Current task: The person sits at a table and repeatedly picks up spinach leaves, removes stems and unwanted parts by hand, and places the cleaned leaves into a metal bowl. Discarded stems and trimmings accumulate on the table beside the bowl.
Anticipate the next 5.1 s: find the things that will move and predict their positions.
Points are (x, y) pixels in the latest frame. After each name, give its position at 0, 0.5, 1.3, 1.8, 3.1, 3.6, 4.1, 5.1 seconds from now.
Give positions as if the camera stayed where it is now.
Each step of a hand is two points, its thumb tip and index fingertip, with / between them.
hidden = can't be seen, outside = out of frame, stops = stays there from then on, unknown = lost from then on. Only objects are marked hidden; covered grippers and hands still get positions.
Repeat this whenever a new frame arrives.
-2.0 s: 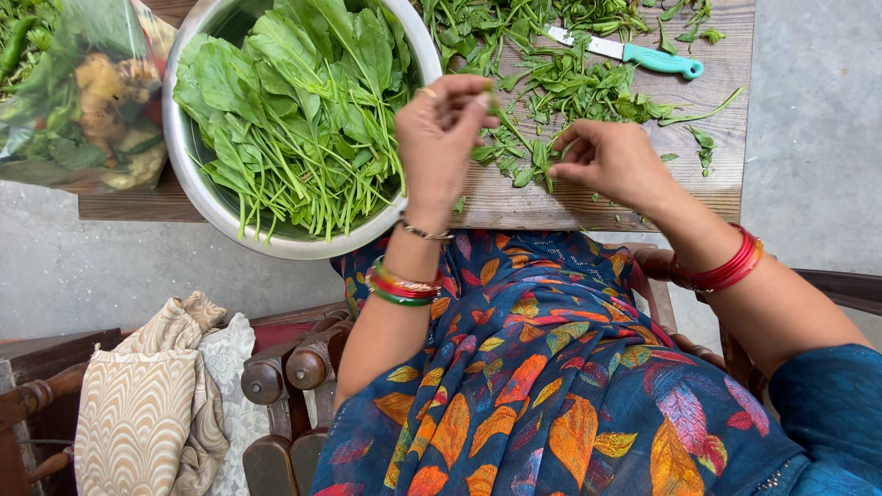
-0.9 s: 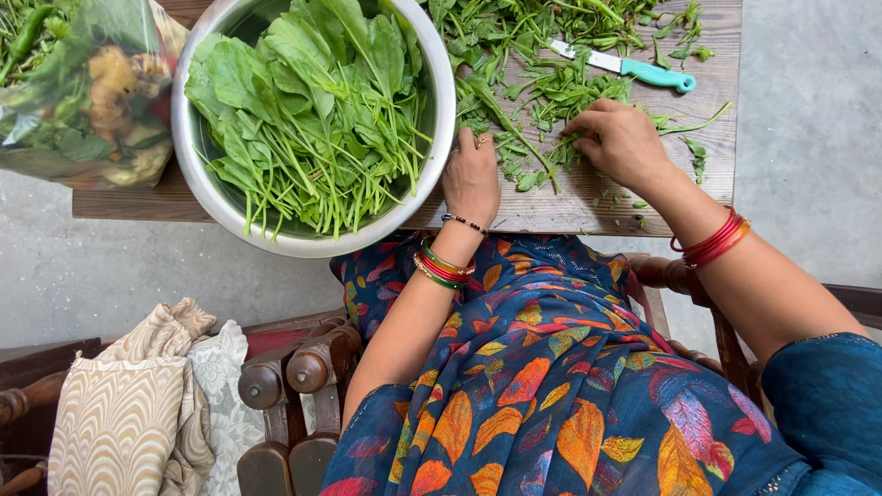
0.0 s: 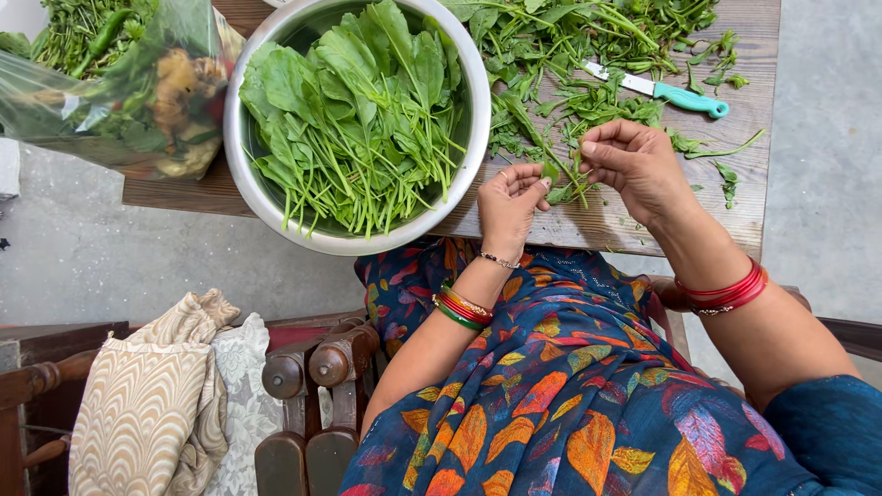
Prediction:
small spinach leaf: hidden hidden hidden (633, 164) (572, 167) hidden hidden hidden
small spinach leaf: hidden hidden hidden hidden hidden (586, 120) (555, 70) (569, 103)
left hand: (550, 180)/(547, 168) (425, 155)/(425, 139) (585, 185)/(594, 168) (608, 189)/(608, 183) (555, 166)/(553, 159) (369, 155)/(330, 123) (404, 153)/(357, 112) (568, 116)/(560, 92)
right hand: (593, 147)/(593, 140) (618, 150)/(608, 140) (647, 166)/(641, 155) (647, 179)/(645, 166) (597, 159)/(591, 153) (595, 120)/(598, 112) (566, 77)/(568, 74) (587, 98)/(582, 81)

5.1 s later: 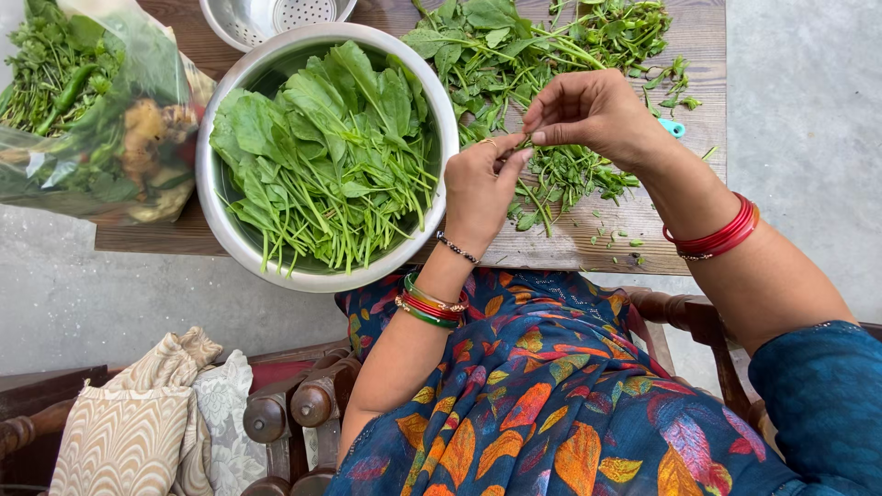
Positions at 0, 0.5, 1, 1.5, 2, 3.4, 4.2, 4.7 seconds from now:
thin long-stemmed spinach sprig: (707, 154) (707, 154) (707, 154) (707, 154) (642, 136) (738, 74) hidden hidden
left hand: (525, 154)/(516, 132) (350, 173)/(333, 143) (567, 153)/(564, 120) (333, 164)/(343, 145) (439, 183)/(425, 153) (510, 213)/(501, 173) (431, 241)/(390, 202) (404, 240)/(336, 204)
right hand: (542, 136)/(535, 121) (577, 143)/(580, 142) (583, 140)/(580, 138) (664, 130)/(661, 115) (651, 152)/(650, 147) (726, 123)/(732, 123) (460, 117)/(456, 103) (562, 135)/(569, 115)

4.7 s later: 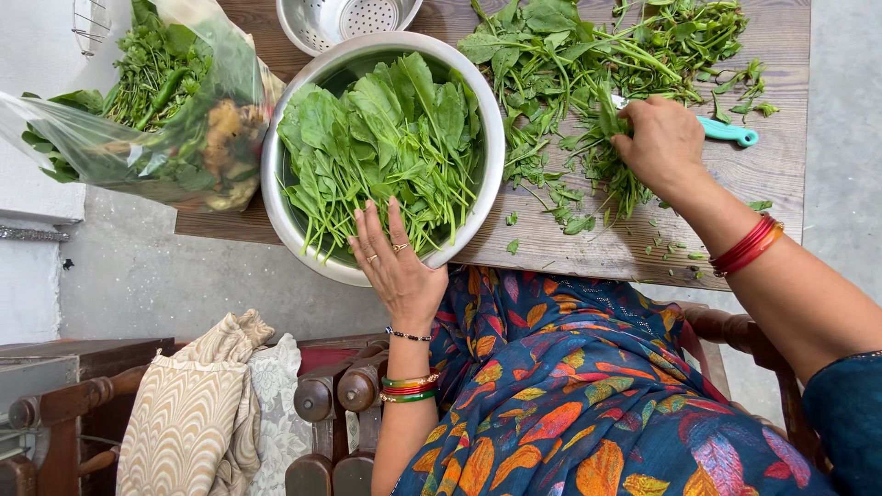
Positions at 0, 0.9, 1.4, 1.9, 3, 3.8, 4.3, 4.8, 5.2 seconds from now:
small spinach leaf: hidden hidden hidden hidden hidden (566, 153) (504, 113) hidden hidden
clump of spinach trimmings: (613, 163) (610, 182) (611, 190) stops
left hand: (448, 237)/(388, 200) (532, 220)/(492, 183) (544, 214)/(540, 191) (561, 175)/(563, 168) (543, 205)/(546, 187) (521, 208)/(523, 189) (529, 209)/(535, 197) (541, 211)/(539, 188) (548, 222)/(561, 201)
right hand: (613, 140)/(623, 120) (627, 149)/(601, 147) (610, 166)/(606, 156) (626, 161)/(620, 148) (507, 138)/(491, 125) (572, 160)/(572, 153) (516, 117)/(515, 104) (634, 180)/(630, 172) (612, 159)/(587, 142)

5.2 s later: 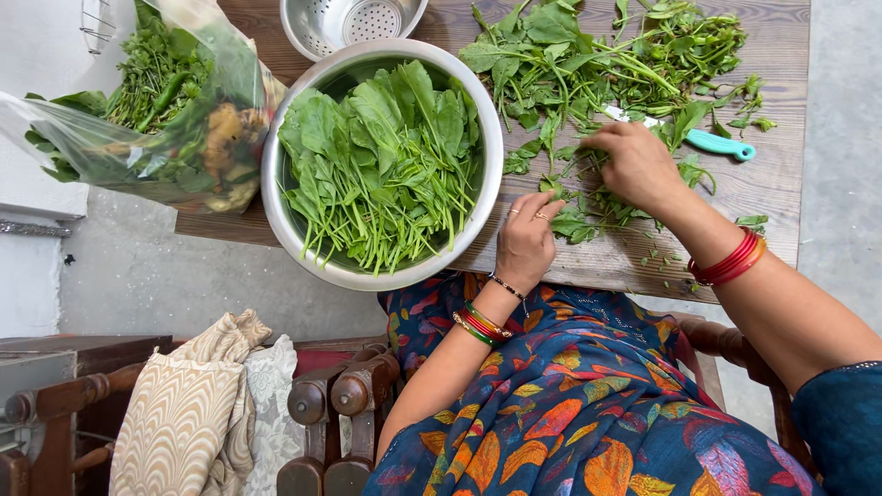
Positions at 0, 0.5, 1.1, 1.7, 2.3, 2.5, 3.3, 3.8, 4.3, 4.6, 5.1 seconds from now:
small spinach leaf: hidden (566, 170) (560, 144) hidden hidden hidden hidden hidden hidden hidden hidden
clump of spinach trimmings: (606, 186) (606, 186) (606, 186) (606, 186) (643, 172) (635, 169) (654, 170) (643, 171) (633, 166) stops
left hand: (545, 223)/(558, 202) (536, 215)/(535, 199) (534, 215)/(533, 191) (533, 237)/(527, 208) (529, 215)/(529, 182) (541, 203)/(547, 170) (551, 193)/(560, 177) (576, 170)/(576, 160) (417, 170)/(412, 147) (540, 185)/(537, 151) (603, 203)/(610, 195)
right hand: (610, 161)/(585, 144) (576, 165)/(580, 158) (590, 147)/(590, 137) (512, 143)/(501, 117) (675, 191)/(683, 164) (658, 191)/(656, 177) (707, 181)/(683, 169) (663, 202)/(653, 184) (665, 175)/(652, 167) (654, 180)/(643, 166) (648, 192)/(636, 179)

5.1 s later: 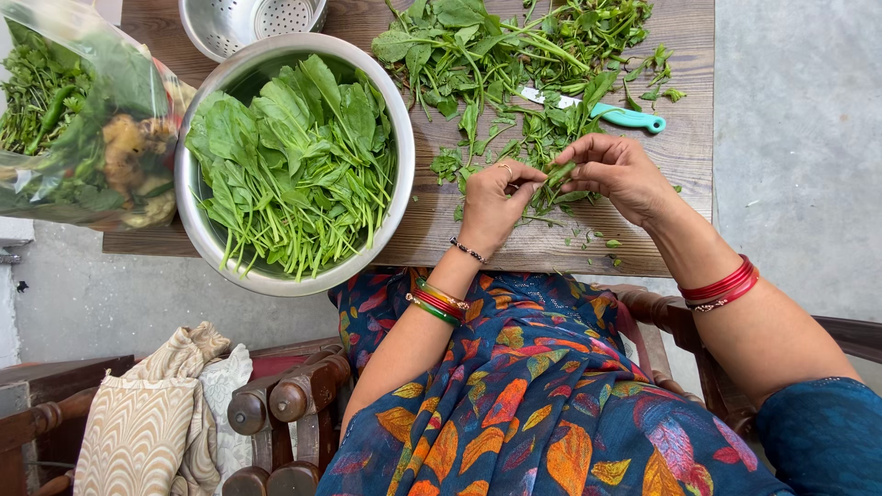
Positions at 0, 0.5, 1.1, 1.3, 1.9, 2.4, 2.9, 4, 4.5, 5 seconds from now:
large spinach leaf with stem: (597, 90) (597, 90) (597, 90) (597, 90) (597, 90) (597, 90) (608, 88) (527, 134) stops
clump of spinach trimmings: (554, 142) (554, 142) (560, 150) (562, 145) (607, 142) (612, 145) (587, 136) (566, 152) stops
left hand: (534, 186)/(540, 177) (505, 172)/(510, 164) (500, 148)/(485, 114) (517, 120)/(520, 101) (522, 136)/(513, 109) (491, 139)/(497, 129) (522, 163)/(518, 156) (470, 185)/(468, 180) (486, 201)/(480, 194) (477, 198)/(471, 173)
right hand: (577, 171)/(564, 159) (571, 172)/(563, 158) (582, 173)/(583, 152) (584, 154)/(593, 144) (622, 135)/(629, 118) (639, 115)/(648, 104) (600, 158)/(594, 142) (637, 148)/(604, 112) (533, 196)/(531, 184) (594, 128)/(601, 121)

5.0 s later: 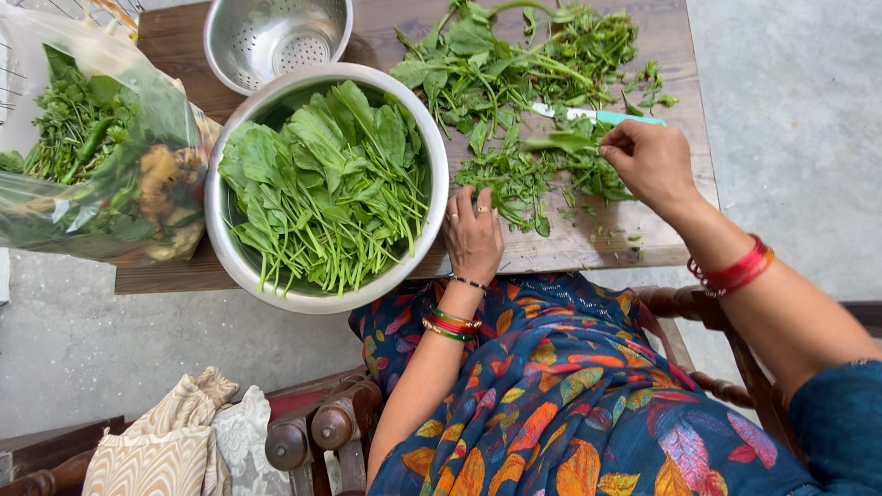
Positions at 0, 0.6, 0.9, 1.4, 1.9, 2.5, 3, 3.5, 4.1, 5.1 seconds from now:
large spinach leaf with stem: (568, 141) (568, 141) (568, 141) (568, 141) (540, 177) (626, 62) (536, 173) (547, 195) hidden hidden
left hand: (492, 214)/(486, 191) (506, 215)/(495, 191) (499, 210)/(487, 189) (496, 217)/(482, 194) (526, 186)/(533, 182) (507, 186)/(525, 174) (510, 181)/(518, 176) (519, 184)/(517, 176) (514, 225)/(511, 201) (529, 196)/(527, 180)
right hand: (599, 144)/(604, 137) (434, 161)/(430, 139) (541, 86)/(533, 80) (623, 175)/(628, 169) (605, 208)/(609, 196) (652, 155)/(665, 151) (609, 206)/(611, 194) (622, 213)/(624, 202) (468, 180)/(468, 148) (616, 125)/(617, 127)

